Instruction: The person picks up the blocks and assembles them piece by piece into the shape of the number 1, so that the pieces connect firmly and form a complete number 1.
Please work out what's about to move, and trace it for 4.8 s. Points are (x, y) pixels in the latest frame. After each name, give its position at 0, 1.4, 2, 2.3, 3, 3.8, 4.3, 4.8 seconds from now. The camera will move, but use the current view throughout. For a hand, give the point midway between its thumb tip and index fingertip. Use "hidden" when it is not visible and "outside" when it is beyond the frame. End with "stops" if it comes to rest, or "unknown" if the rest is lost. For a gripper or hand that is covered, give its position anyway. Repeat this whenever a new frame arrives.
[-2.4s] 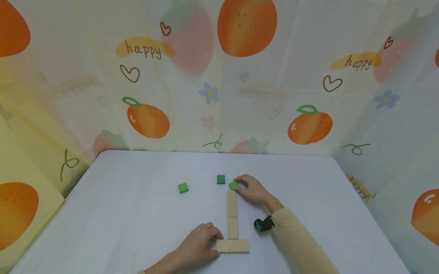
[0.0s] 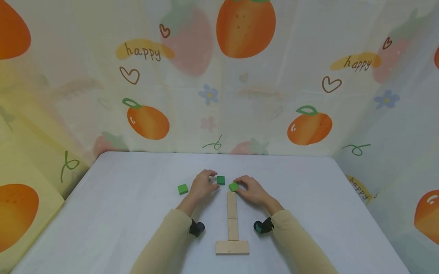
dark green square block: (221, 180) (220, 180) (223, 184) (224, 187) stops
left hand: (214, 179) (216, 179) (219, 184) (220, 187) (221, 188) (220, 188) (218, 187) (203, 184)

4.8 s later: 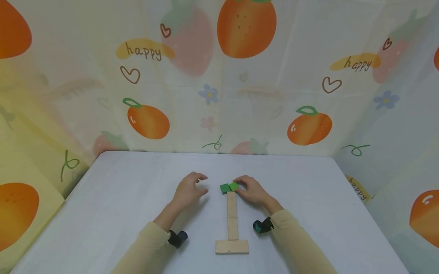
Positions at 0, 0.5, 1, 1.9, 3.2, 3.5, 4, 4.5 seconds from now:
light green square block: (183, 188) (183, 188) (183, 188) (183, 188) (213, 193) (215, 193) stops
left hand: (203, 184) (185, 185) (180, 188) (178, 188) (209, 193) (211, 193) stops

